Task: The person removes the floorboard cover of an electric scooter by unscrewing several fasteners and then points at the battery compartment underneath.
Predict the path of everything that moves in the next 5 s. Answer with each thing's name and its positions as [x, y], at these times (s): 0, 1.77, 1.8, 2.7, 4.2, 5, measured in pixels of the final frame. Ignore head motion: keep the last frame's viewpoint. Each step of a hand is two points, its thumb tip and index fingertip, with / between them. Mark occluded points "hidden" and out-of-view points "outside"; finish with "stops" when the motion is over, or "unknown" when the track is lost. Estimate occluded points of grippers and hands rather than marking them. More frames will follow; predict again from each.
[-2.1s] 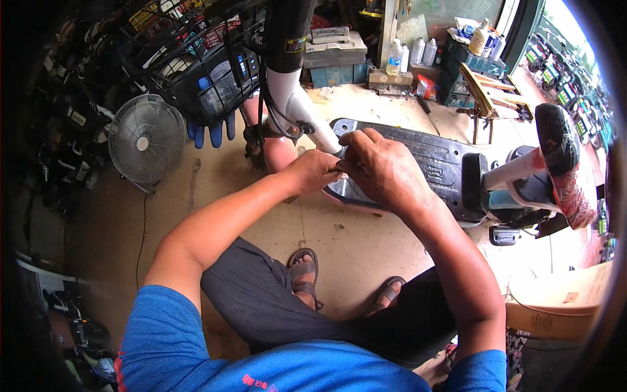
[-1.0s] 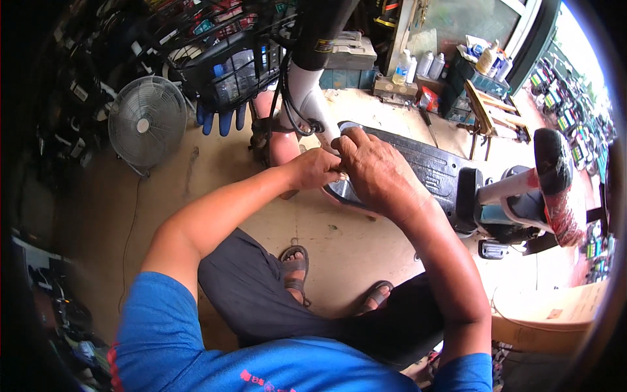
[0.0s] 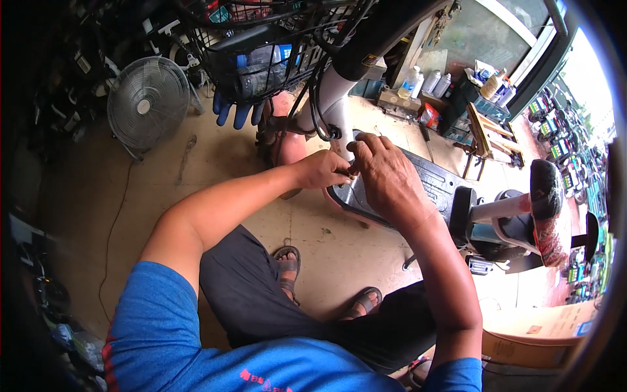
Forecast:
screwdriver with black and yellow handle: [351, 172] [351, 179] [351, 179] [411, 123] [373, 121] [383, 100]
left hand: [346, 184]/[348, 180] [343, 182]/[340, 179] [344, 182]/[342, 179] [366, 174]/[371, 162] [364, 48]/outside [280, 7]/outside
right hand: [357, 164]/[358, 149] [358, 172]/[359, 160] [356, 172]/[356, 160] [415, 111]/[422, 92] [370, 107]/[382, 102] [374, 83]/[378, 75]

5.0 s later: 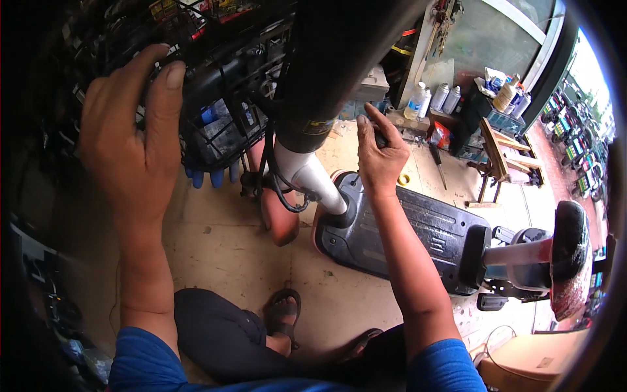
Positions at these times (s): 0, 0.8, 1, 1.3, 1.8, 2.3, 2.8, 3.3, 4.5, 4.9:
screwdriver with black and yellow handle: [376, 141] [370, 142] [371, 143] [367, 151] [377, 159] hidden hidden hidden hidden hidden
left hand: [180, 71]/[168, 52] [165, 76]/[165, 57] [161, 82]/[159, 57] [284, 214]/[303, 173] [383, 169]/[379, 129] [394, 145]/[389, 123] [388, 142]/[390, 124] [385, 143]/[389, 130] [341, 137]/[349, 121] [371, 146]/[369, 134]
right hand: [363, 121]/[368, 108] [356, 128]/[351, 120] [357, 125]/[356, 116] [356, 123]/[359, 123] [383, 124]/[374, 136] [340, 114]/[361, 95] [326, 119]/[354, 140] [328, 127]/[352, 140] [320, 137]/[326, 128] [322, 129]/[325, 120]

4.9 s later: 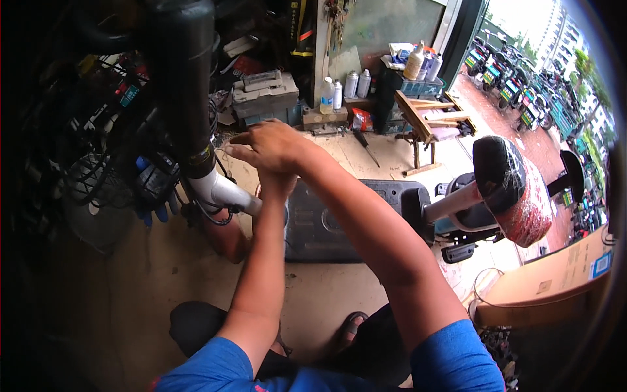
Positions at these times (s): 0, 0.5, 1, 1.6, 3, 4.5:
left hand: [288, 151]/[284, 141] [291, 157]/[286, 150] [298, 216]/[282, 207] [249, 201]/[264, 198] [255, 202]/[267, 207] [262, 202]/[269, 201]
right hand: [229, 152]/[234, 143] [247, 139]/[261, 136] [291, 168]/[305, 163] [279, 181]/[288, 177] [244, 215]/[251, 209] [238, 220]/[244, 214]

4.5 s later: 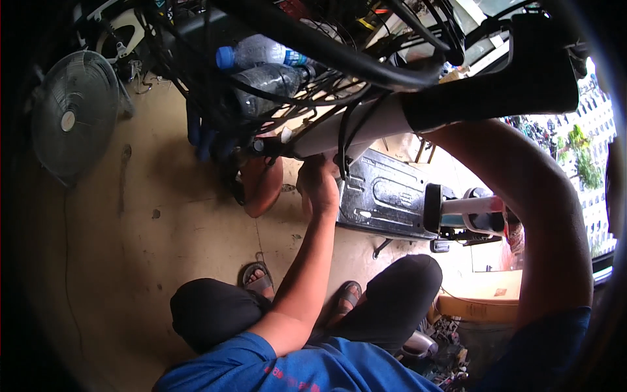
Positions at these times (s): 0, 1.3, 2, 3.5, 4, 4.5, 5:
right hand: [322, 173]/[326, 168] [310, 170]/[311, 165] unknown

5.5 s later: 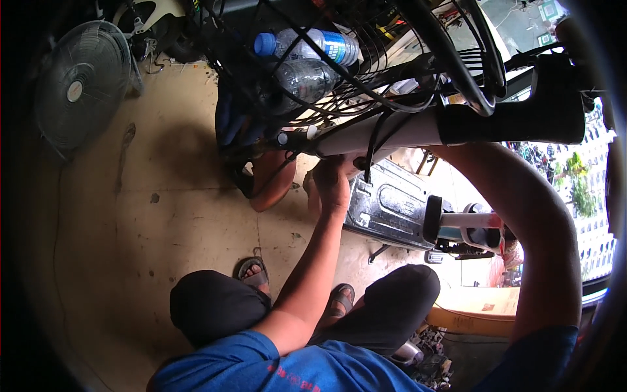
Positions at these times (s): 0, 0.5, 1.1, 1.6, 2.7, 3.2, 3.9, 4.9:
left hand: [338, 151]/[344, 154] [334, 154]/[340, 155] [323, 162]/[326, 155] [370, 244]/[360, 231] [314, 189]/[305, 186] [310, 179]/[308, 179] [320, 185]/[316, 183] [325, 179]/[316, 178]

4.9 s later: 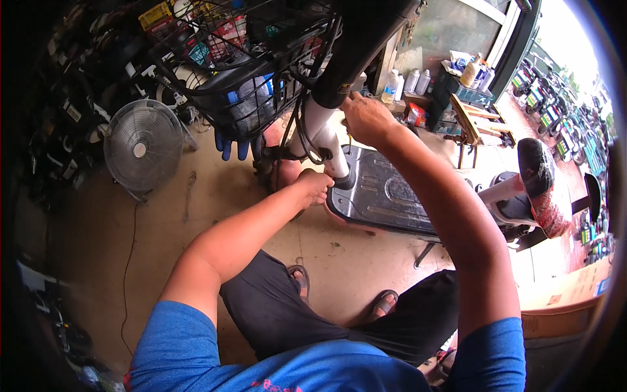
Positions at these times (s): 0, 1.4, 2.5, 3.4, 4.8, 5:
screwdriver with black and yellow handle: [350, 135] [353, 132] [355, 131] [356, 129] [374, 126] [393, 128]
right hand: [347, 116]/[349, 110] [351, 115]/[349, 101] [357, 117]/[357, 107] [356, 119]/[357, 109] [380, 113]/[382, 104] [412, 118]/[413, 113]

